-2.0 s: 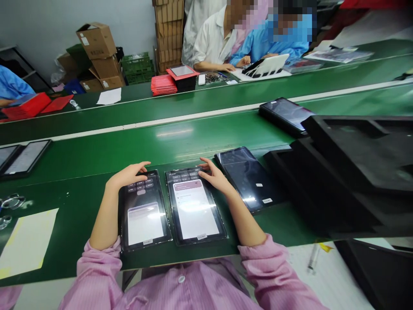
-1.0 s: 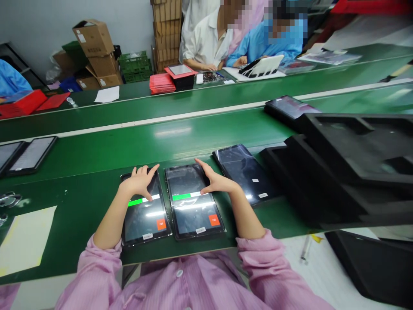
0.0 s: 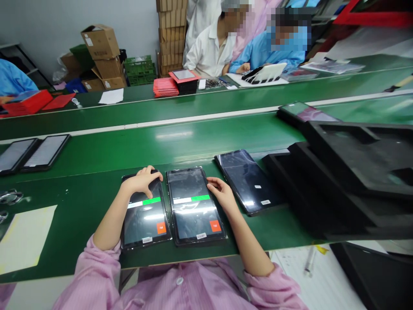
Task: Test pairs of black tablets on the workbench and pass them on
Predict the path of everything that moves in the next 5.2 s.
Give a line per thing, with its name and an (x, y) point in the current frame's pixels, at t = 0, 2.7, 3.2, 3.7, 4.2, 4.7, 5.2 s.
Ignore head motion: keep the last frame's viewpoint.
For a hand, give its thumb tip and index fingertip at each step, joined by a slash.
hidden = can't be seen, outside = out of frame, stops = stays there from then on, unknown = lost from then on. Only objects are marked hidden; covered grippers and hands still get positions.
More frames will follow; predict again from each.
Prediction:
left hand: (149, 198)/(161, 182) (96, 182)/(102, 187) unknown

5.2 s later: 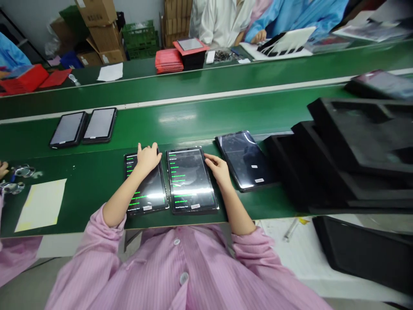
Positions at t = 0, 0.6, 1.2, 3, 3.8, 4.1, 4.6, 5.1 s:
black tablet: (192, 179) (192, 180) (194, 183) (198, 113) stops
black tablet: (68, 129) (68, 129) (68, 129) (86, 128) (99, 127) (104, 127) (125, 147) (144, 181)
black tablet: (101, 125) (101, 125) (101, 125) (101, 125) (130, 121) (145, 128) (183, 164) (192, 178)
left hand: (160, 153)/(158, 147) (174, 167)/(170, 154) (176, 181)/(166, 163) (99, 140)/(102, 137) unknown
right hand: (204, 158)/(202, 154) (204, 160)/(202, 155) (227, 176)/(217, 163) (151, 146)/(148, 146) (143, 126)/(149, 133) (158, 134)/(161, 141) (200, 185)/(199, 191) (225, 202)/(226, 212)

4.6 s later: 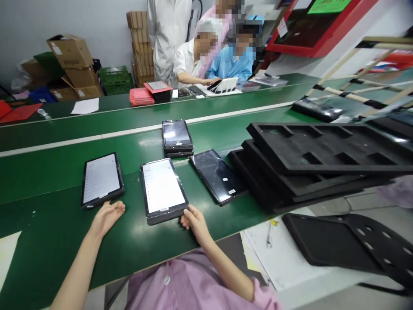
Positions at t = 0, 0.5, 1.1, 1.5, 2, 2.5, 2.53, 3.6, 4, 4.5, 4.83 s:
black tablet: (102, 179) (124, 215) stops
black tablet: (163, 189) (175, 201) stops
left hand: (115, 207)/(109, 208) (138, 263)/(142, 257) (102, 245)/(101, 232) (94, 246)/(95, 231) (112, 242)/(106, 226) (112, 233)/(104, 217) (113, 233)/(105, 216) (144, 202)/(139, 177) (142, 202)/(139, 179) (131, 189)/(128, 181) (136, 170)/(141, 178)
right hand: (183, 208)/(183, 214) (208, 221)/(211, 232) (184, 218)/(181, 214) (182, 223)/(178, 211) (176, 217)/(173, 203) (178, 208)/(175, 196) (178, 208)/(175, 196) (172, 176)/(170, 173) (176, 175)/(173, 175) (180, 171)/(175, 176) (184, 169)/(177, 171)

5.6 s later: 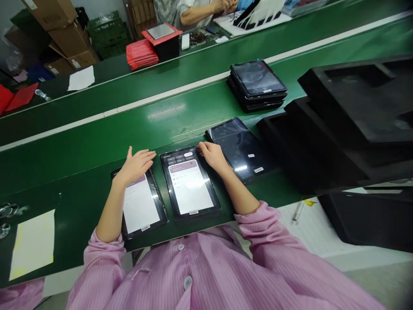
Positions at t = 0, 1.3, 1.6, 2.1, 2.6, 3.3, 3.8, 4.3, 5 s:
left hand: (153, 160)/(158, 157) (136, 163)/(138, 155) (142, 174)/(141, 154) (136, 169)/(132, 144) (145, 191)/(145, 154) (147, 186)/(153, 169) (146, 186)/(151, 169) (146, 185)/(151, 170) (147, 186)/(147, 159)
right hand: (198, 141)/(197, 150) (194, 146)/(196, 134) (192, 160)/(192, 137) (198, 157)/(200, 157) (193, 177)/(200, 178) (199, 163)/(202, 163) (198, 164)/(200, 161) stops

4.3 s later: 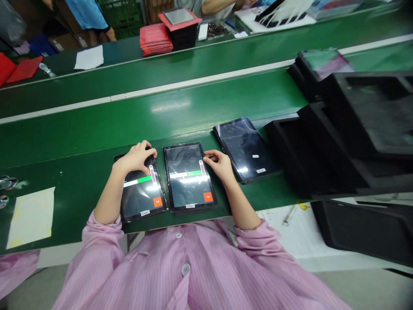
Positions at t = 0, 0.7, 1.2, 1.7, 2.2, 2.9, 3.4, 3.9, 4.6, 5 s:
left hand: (149, 173)/(154, 159) (149, 174)/(152, 148) (128, 169)/(134, 153) (128, 168)/(130, 155) (125, 165)/(119, 156) (125, 164)/(120, 155) (120, 161)/(120, 154) (119, 193)/(113, 173) (156, 165)/(156, 156) (158, 156)/(157, 157)
right hand: (203, 158)/(203, 155) (203, 158)/(204, 154) (203, 158)/(204, 154) (203, 158)/(204, 154) (203, 158)/(204, 154) (203, 158)/(204, 154) (203, 158)/(204, 155) (189, 202)/(185, 193) (202, 152)/(200, 146) (202, 153)/(202, 147)

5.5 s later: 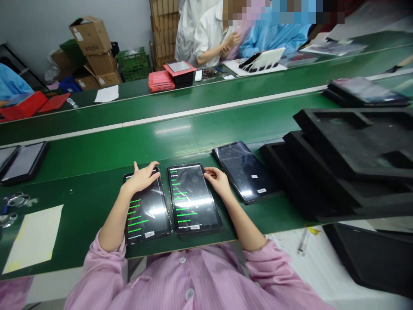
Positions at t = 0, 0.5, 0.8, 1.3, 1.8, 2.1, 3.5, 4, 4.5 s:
black tablet: (146, 206) (146, 206) (146, 206) (146, 206) (146, 241) (147, 241) hidden hidden hidden
black tablet: (194, 198) (193, 199) (188, 201) (197, 202) (141, 208) (143, 206) (154, 143) (148, 137) (148, 137)
left hand: (159, 173)/(160, 166) (156, 171)/(159, 167) (156, 168)/(159, 165) (122, 163)/(132, 160) (100, 190)/(119, 176) (104, 210)/(120, 194) (160, 152)/(161, 152) (151, 148)/(150, 147) (65, 172)/(71, 163)
right hand: (204, 174)/(204, 171) (204, 188)/(207, 182) (201, 178)/(198, 182) (210, 179)/(207, 179) (160, 189)/(161, 179) (190, 210)/(179, 196) (194, 142)/(180, 147) unknown

